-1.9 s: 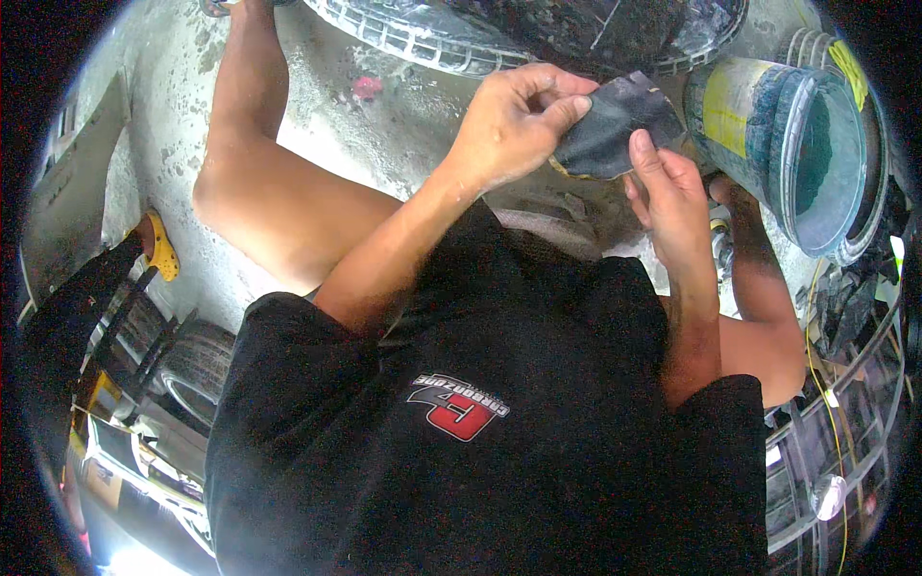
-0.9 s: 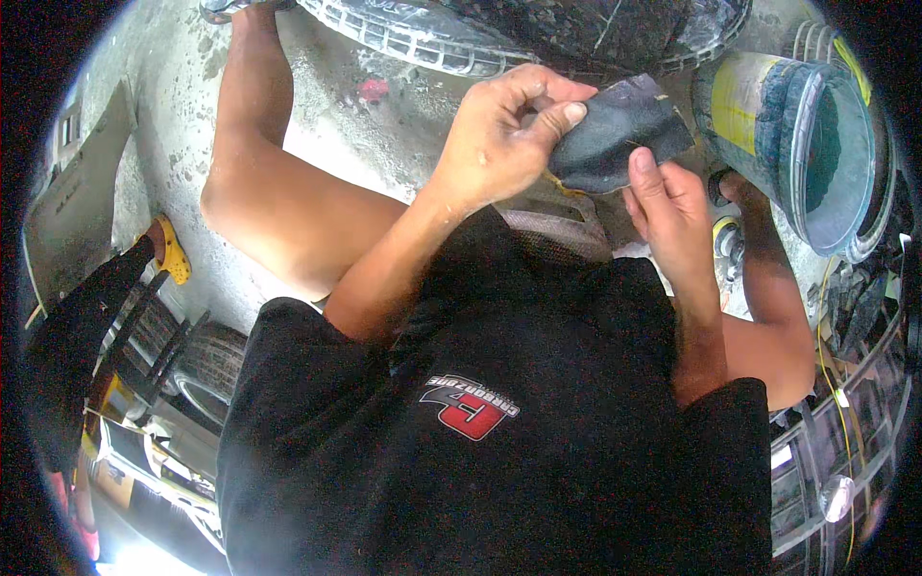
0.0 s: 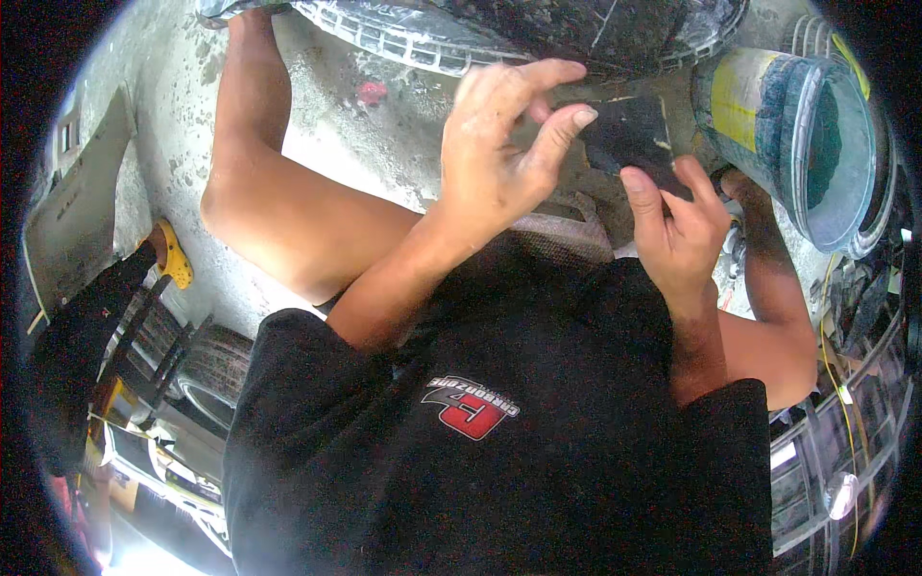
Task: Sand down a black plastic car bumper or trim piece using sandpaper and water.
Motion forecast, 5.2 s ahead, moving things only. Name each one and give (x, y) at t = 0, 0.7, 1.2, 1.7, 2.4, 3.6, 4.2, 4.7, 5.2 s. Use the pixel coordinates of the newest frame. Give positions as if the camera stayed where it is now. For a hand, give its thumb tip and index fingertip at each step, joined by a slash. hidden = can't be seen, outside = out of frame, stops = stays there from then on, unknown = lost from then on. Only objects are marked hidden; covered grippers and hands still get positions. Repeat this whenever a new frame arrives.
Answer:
dark gray sandpaper sheet: (628, 135) (625, 122) (632, 137) (636, 133) (606, 66) (614, 73) (611, 56) (600, 51) (579, 41)
left hand: (576, 114)/(574, 73) (584, 133)/(593, 108) (585, 117)/(588, 109) (593, 122)/(589, 113) outside/(468, 2) outside/(490, 46) outside/(514, 42) outside/(512, 42) outside/(509, 34)
right hand: (619, 174)/(631, 142) (608, 189)/(617, 127) (612, 212)/(602, 189) (608, 158)/(612, 140) (605, 91)/(587, 63) (606, 99)/(590, 72) (591, 78)/(574, 43) (590, 72)/(563, 40) (563, 57)/(538, 27)

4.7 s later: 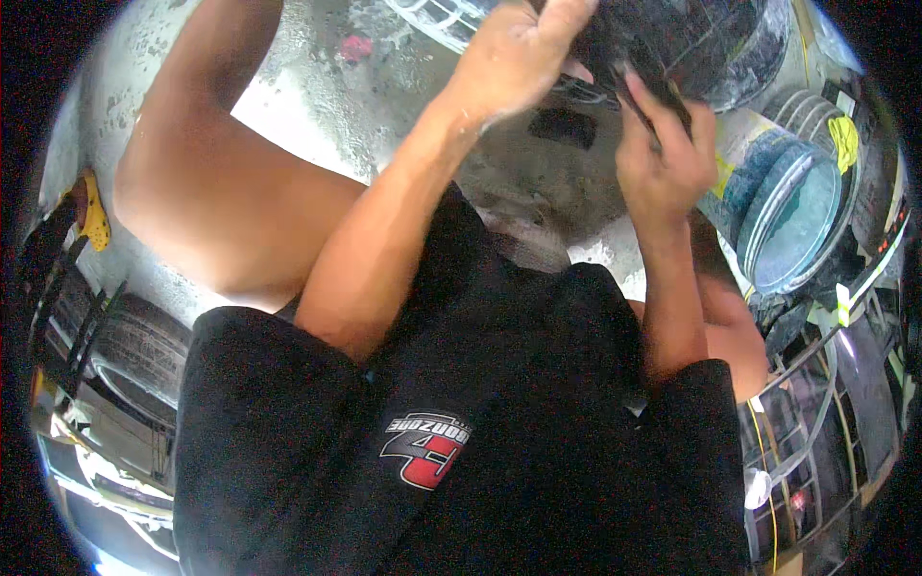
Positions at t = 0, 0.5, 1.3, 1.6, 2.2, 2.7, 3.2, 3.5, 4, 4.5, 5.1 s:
dark gray sandpaper sheet: (655, 98) (639, 80) (661, 104) (646, 85) (639, 89) (631, 78) (641, 81) (643, 75) (638, 66) (642, 95) (650, 104)
left hand: outside/(567, 49) outside/(577, 44) outside/(579, 47) outside/(554, 44) outside/(557, 41) outside/(571, 41) outside/(585, 42) outside/(593, 37) outside/(574, 44) outside/(575, 51) outside/(579, 45)
right hand: (632, 109)/(630, 75) (612, 84)/(609, 52) (631, 107)/(631, 79) (623, 99)/(621, 67) (624, 110)/(615, 64) (621, 101)/(609, 55) (645, 99)/(615, 68) (637, 95)/(603, 62) (642, 91)/(620, 77) (644, 103)/(614, 81) (666, 127)/(633, 91)

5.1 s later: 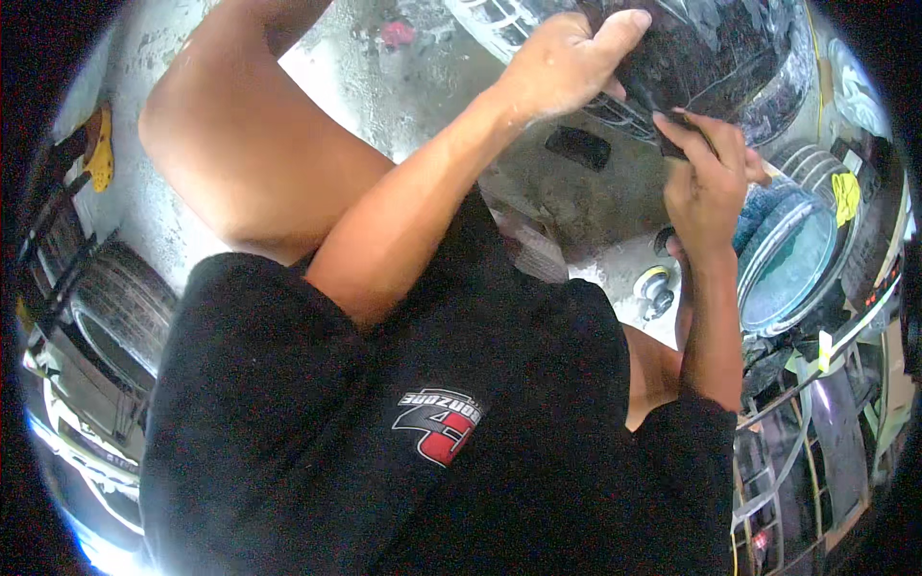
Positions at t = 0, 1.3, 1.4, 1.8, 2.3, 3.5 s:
dark gray sandpaper sheet: (674, 132) (650, 205) (655, 199) (660, 177) (670, 140) (666, 131)
left hand: (647, 13)/(619, 68) (626, 166)/(618, 176) (632, 161)/(621, 169) (626, 137)/(626, 146) (634, 33)/(609, 60) (621, 59)/(581, 74)
right hand: (685, 156)/(661, 118) (619, 235)/(643, 192) (619, 227)/(641, 186) (625, 206)/(642, 169) (649, 165)/(657, 117) (637, 132)/(646, 104)

